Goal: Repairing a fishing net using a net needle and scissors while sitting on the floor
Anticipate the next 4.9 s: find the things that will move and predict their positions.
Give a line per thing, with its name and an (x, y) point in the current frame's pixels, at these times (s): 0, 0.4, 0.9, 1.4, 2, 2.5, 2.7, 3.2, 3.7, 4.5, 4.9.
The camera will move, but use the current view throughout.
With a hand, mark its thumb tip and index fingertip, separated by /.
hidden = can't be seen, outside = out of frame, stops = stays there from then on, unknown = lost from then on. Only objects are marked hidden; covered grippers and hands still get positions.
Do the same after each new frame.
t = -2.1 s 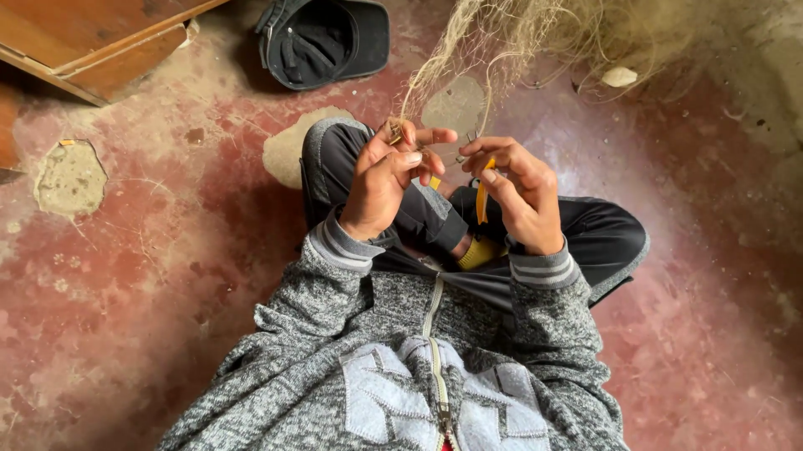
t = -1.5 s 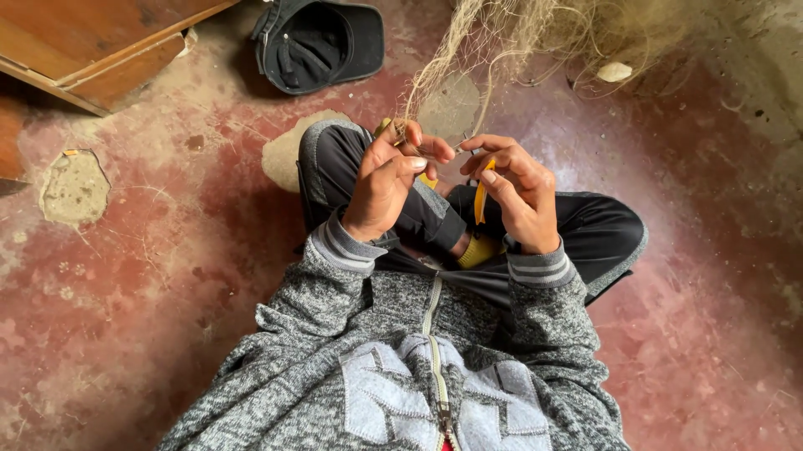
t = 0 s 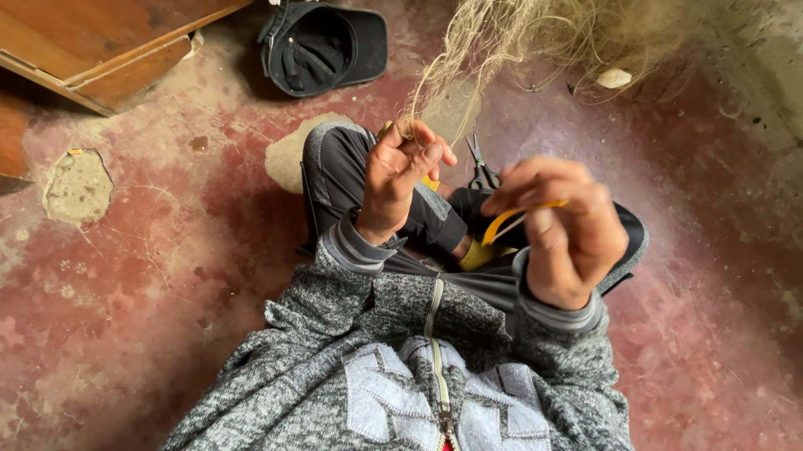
yellow net needle: (518, 210) (598, 46) (501, 147) (495, 130) (481, 143) (463, 150) (447, 152) (454, 153) (447, 158) (508, 181) (524, 165)
left hand: (439, 151)/(429, 141) (439, 144)/(441, 145) (435, 135)/(440, 148) (442, 140)/(443, 152) (443, 141)/(444, 151) (437, 145)/(439, 154) (440, 145)/(441, 155) (430, 144)/(434, 156) (433, 150)/(438, 160) (440, 161)/(444, 139) (438, 160)/(440, 137)
right hand: (543, 207)/(532, 201) (636, 15)/(624, 22) (483, 141)/(482, 108) (503, 134)/(492, 125) (488, 131)/(477, 127) (467, 138)/(462, 131) (457, 146)/(449, 130) (464, 154)/(464, 124) (448, 159)/(443, 149) (492, 188)/(479, 169) (499, 168)/(486, 166)

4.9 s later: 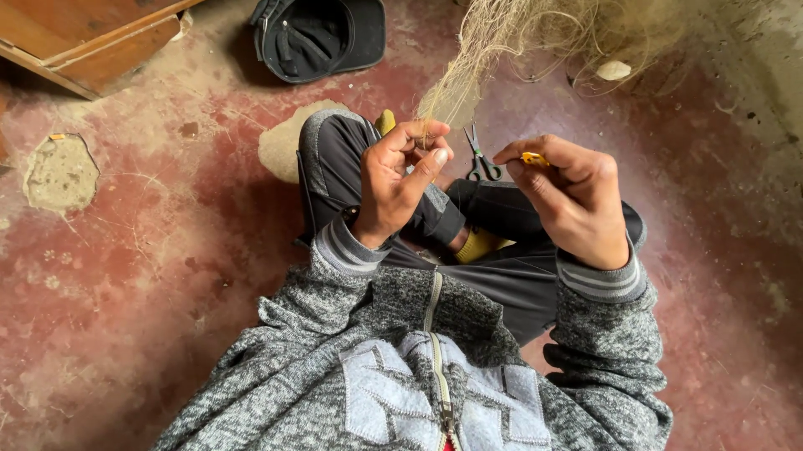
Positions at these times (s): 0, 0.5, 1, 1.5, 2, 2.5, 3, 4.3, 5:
yellow net needle: (533, 159) (541, 156) (525, 172) (519, 162) (523, 175) (423, 200) (522, 147) (508, 162) (531, 168)
beige fishing net: (504, 35) (504, 37) (509, 39) (512, 37) (516, 41) (532, 44) stops
left hand: (443, 152)/(445, 129) (443, 148)/(443, 132) (444, 149)/(449, 135) (446, 147)/(451, 148) (431, 138)/(435, 141) (441, 159)/(445, 179) (437, 140)/(437, 153) (439, 141)/(441, 152) (428, 135)/(431, 144)
right hand: (507, 161)/(494, 159) (515, 159)/(505, 157) (497, 173)/(487, 169) (490, 165)/(480, 164) (495, 172)/(484, 169) (431, 204)/(420, 175) (517, 148)/(506, 133) (479, 139)/(478, 137) (496, 164)/(495, 145)

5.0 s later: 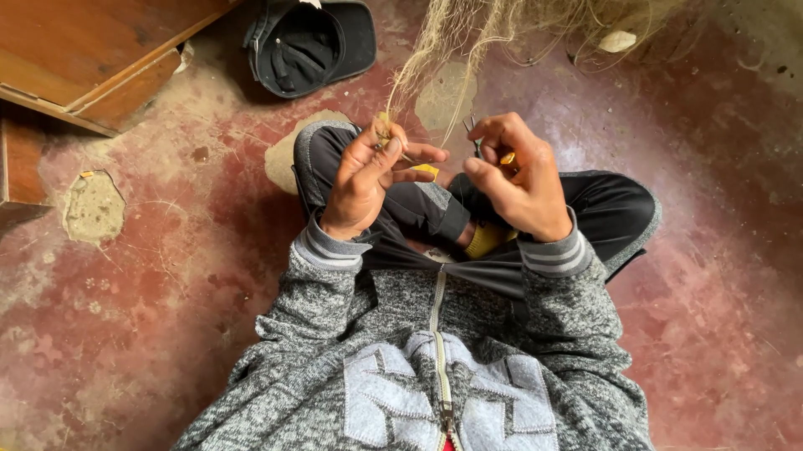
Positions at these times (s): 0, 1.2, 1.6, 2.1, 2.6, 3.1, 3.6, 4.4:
yellow net needle: (507, 159) (473, 141) (451, 127) (434, 134) (445, 135) (446, 134) (432, 184) (463, 213)
beige fishing net: (487, 28) (464, 31) (463, 32) (461, 32) (471, 32) (502, 21) (509, 16) (494, 13)
left hand: (397, 139)/(403, 147) (382, 141)/(389, 147) (383, 141)/(390, 142) (384, 144)/(390, 142) (398, 126)/(404, 130) (447, 109)/(452, 109) (452, 107)/(458, 110) (407, 116)/(421, 123)
right hand: (471, 159)/(470, 140) (459, 148)/(451, 122) (463, 123)/(447, 122) (451, 132)/(429, 127) (441, 137)/(436, 129) (458, 133)/(452, 115) (437, 187)/(439, 188) (460, 213)/(462, 209)

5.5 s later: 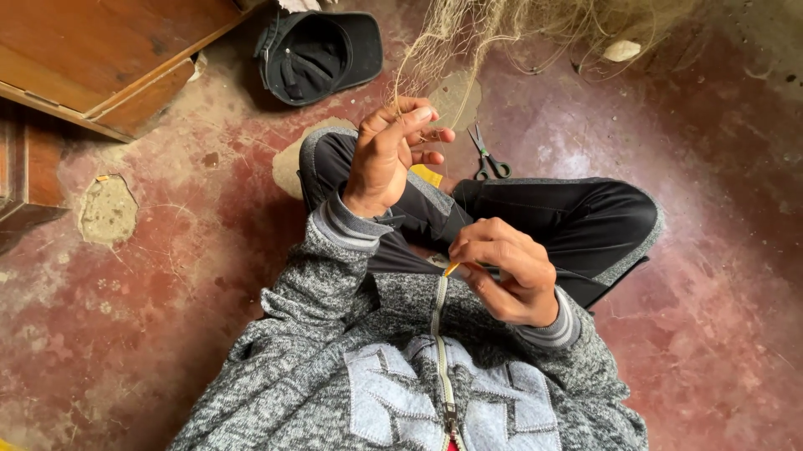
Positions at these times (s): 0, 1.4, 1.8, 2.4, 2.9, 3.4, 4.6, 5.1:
yellow net needle: (455, 264) (463, 120) (494, 117) (457, 137) (463, 126) (467, 117) (464, 131) (464, 124)
left hand: (426, 112)/(430, 113) (432, 121)/(440, 121) (422, 116)/(431, 117) (419, 121)/(428, 121) (418, 122)/(429, 120) (417, 121)/(427, 122) (422, 130)/(432, 127) (422, 127)/(431, 125)
right hand: (456, 261)/(451, 259) (471, 113)/(460, 112) (486, 119)/(475, 109) (461, 140)/(454, 137) (450, 125)/(444, 118) (457, 116)/(451, 111) (447, 134)/(443, 129) (445, 123)/(442, 119)

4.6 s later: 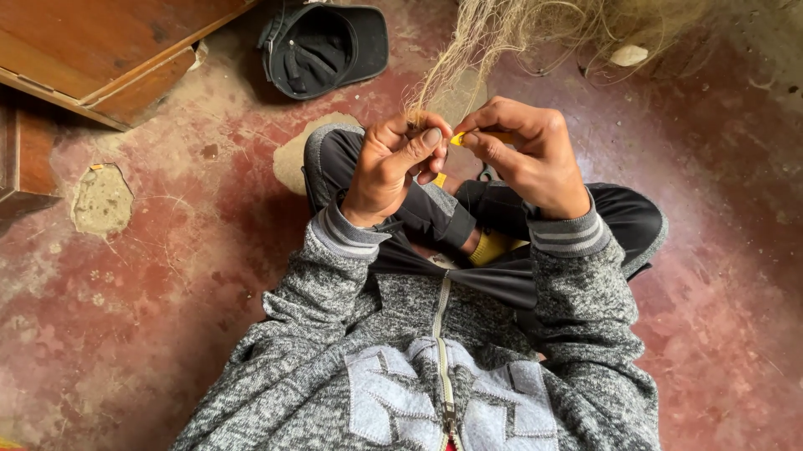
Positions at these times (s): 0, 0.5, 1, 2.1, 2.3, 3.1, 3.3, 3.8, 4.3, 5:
yellow net needle: (481, 137) (482, 129) (477, 129) (473, 132) (470, 135) (555, 170) (541, 173) (490, 179) (507, 173) (476, 190)
left hand: (437, 133)/(447, 130) (437, 131)/(446, 128) (436, 131)/(446, 126) (435, 132)/(444, 126) (437, 133)/(446, 127) (426, 128)/(439, 125) (422, 118)/(444, 119) (423, 125)/(443, 115) (429, 123)/(447, 120) (427, 108)/(438, 118)
right hand: (463, 138)/(459, 133) (462, 128)/(459, 123) (460, 131)/(457, 125) (454, 136)/(456, 131) (455, 137)/(455, 130) (567, 169)/(577, 160) (541, 168)/(547, 163) (465, 181)/(451, 171) (474, 172)/(468, 174) (458, 193)/(443, 186)

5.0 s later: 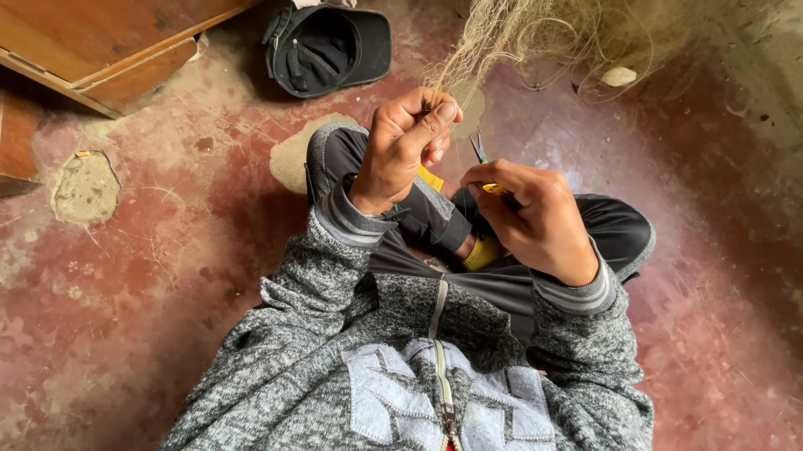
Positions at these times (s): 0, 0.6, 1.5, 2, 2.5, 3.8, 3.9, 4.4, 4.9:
yellow net needle: (494, 188) (540, 163) (547, 154) (506, 181) (543, 151) (530, 16) outside outside (558, 59)
beige fishing net: (509, 36) (508, 34) (512, 33) (512, 30) (511, 29) outside outside outside outside
left hand: (448, 107)/(457, 118) (441, 113)/(454, 119) (451, 111)/(459, 112) (442, 96)/(450, 108) (450, 116)/(452, 122) (388, 77)/(406, 91) (386, 74)/(404, 91) (388, 79)/(399, 101) (385, 89)/(404, 97)
right hand: (476, 190)/(462, 183) (504, 160)/(496, 161) (510, 147)/(506, 153) (475, 174)/(467, 173) (508, 143)/(499, 145) (537, 6)/outside outside outside (564, 48)/(558, 35)

